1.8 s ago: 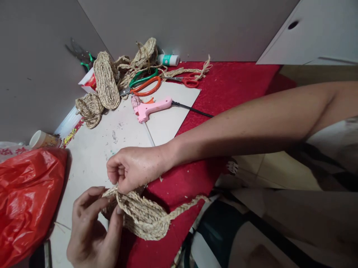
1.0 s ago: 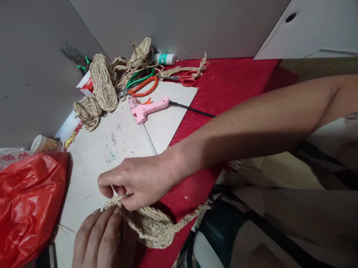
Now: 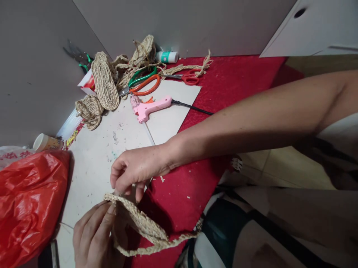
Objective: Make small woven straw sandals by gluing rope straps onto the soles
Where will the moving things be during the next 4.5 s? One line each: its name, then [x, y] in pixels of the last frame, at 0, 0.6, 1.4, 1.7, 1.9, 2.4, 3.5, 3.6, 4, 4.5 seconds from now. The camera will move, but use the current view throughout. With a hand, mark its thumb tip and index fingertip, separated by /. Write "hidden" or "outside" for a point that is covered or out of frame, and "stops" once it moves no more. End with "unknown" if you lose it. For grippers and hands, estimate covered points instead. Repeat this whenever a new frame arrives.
woven straw sole with rope strap: [137, 220] [136, 225] [132, 222] [134, 228] [132, 230] [131, 231] [121, 213] [122, 216] [129, 220] [124, 218]
left hand: [119, 215]/[117, 209] [120, 218]/[116, 215] [119, 209]/[102, 194] [120, 211]/[108, 200] [118, 211]/[111, 206] [107, 214]/[104, 207] [97, 199]/[91, 194] [98, 199]/[92, 195] [114, 208]/[102, 190] [111, 203]/[106, 188]
right hand: [116, 198]/[115, 191] [118, 201]/[117, 198] [116, 198]/[117, 197] [120, 200]/[120, 200] [118, 203]/[121, 201] [118, 202]/[121, 202] [108, 183]/[102, 183] [113, 193]/[97, 197] [117, 197]/[115, 198] [117, 195]/[113, 190]

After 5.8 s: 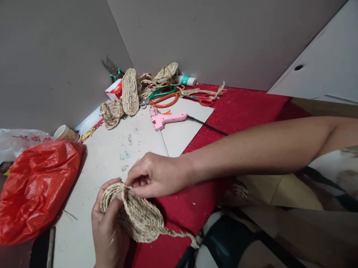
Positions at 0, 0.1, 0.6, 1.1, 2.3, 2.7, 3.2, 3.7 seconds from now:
woven straw sole with rope strap: [134, 213] [131, 206] [134, 199] [131, 201] [127, 174] [126, 179] [126, 190] [127, 192]
left hand: [121, 191]/[115, 181] [118, 189]/[113, 181] [114, 182]/[118, 181] [111, 184]/[116, 181] [128, 196]/[124, 186] [111, 197]/[113, 195] [99, 198]/[94, 195] [98, 199]/[94, 199]
right hand: [133, 192]/[128, 191] [131, 191]/[123, 182] [130, 184]/[118, 180] [126, 189]/[120, 179] [125, 164]/[134, 168] [121, 169]/[133, 168] [116, 175]/[130, 173] [119, 177]/[131, 175]

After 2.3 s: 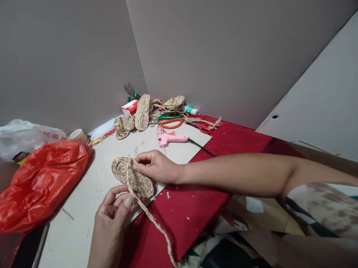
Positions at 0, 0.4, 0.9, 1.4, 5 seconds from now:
woven straw sole with rope strap: [133, 177] [132, 181] [131, 190] [132, 192] [125, 187]
left hand: [133, 196]/[128, 189] [119, 193]/[119, 194] [106, 193]/[101, 191] [106, 194]/[102, 194] [109, 182]/[101, 175]
right hand: [133, 168]/[140, 173] [130, 171]/[139, 173] [128, 174]/[137, 177] [128, 177]/[136, 179] [133, 164]/[132, 166]

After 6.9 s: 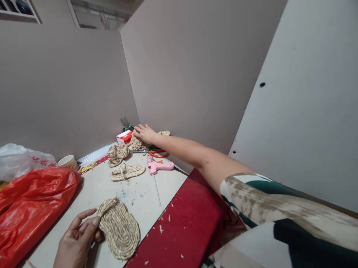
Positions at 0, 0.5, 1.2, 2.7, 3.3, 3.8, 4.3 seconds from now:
woven straw sole with rope strap: [119, 228] [120, 228] [121, 226] [121, 221] stops
straw sandal with wide strap: [136, 140] [140, 131] hidden [120, 176] [117, 176] [113, 184] [113, 184]
bundle of braided straw rope: [143, 143] [143, 143] [143, 143] [143, 143] [143, 143] [133, 153] [124, 151]
left hand: [100, 218]/[95, 210] [103, 219]/[96, 210] [105, 216]/[99, 208] [108, 213]/[100, 206] stops
right hand: [138, 139]/[134, 134] [140, 130]/[140, 126] unknown

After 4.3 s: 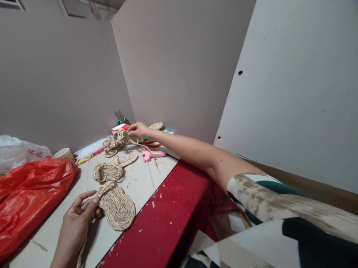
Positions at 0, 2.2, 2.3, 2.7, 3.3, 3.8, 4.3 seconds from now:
straw sandal with pearl ornament: [156, 127] [148, 116] [144, 113] [133, 134] [132, 150] [129, 149] [125, 148]
bundle of braided straw rope: [119, 140] [125, 154] [125, 154] [125, 154] hidden hidden hidden
right hand: [125, 134]/[125, 133] [142, 113]/[143, 111] [140, 108]/[142, 107] [137, 130]/[134, 124] [135, 144]/[132, 137] [135, 146]/[135, 138] [135, 146]/[129, 131]

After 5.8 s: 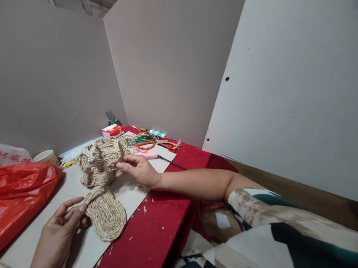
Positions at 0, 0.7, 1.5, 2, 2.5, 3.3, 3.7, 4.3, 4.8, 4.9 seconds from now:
straw sandal with pearl ornament: [102, 156] [106, 153] [107, 153] [107, 152] [109, 153] [109, 154] [109, 151] stops
right hand: [117, 166]/[113, 167] [120, 170]/[116, 166] [120, 169]/[117, 166] [121, 164]/[115, 159] [121, 161]/[118, 159] [122, 161]/[120, 160] [123, 164]/[122, 164] [124, 163]/[119, 162] [123, 160]/[123, 158] [123, 158]/[123, 155]

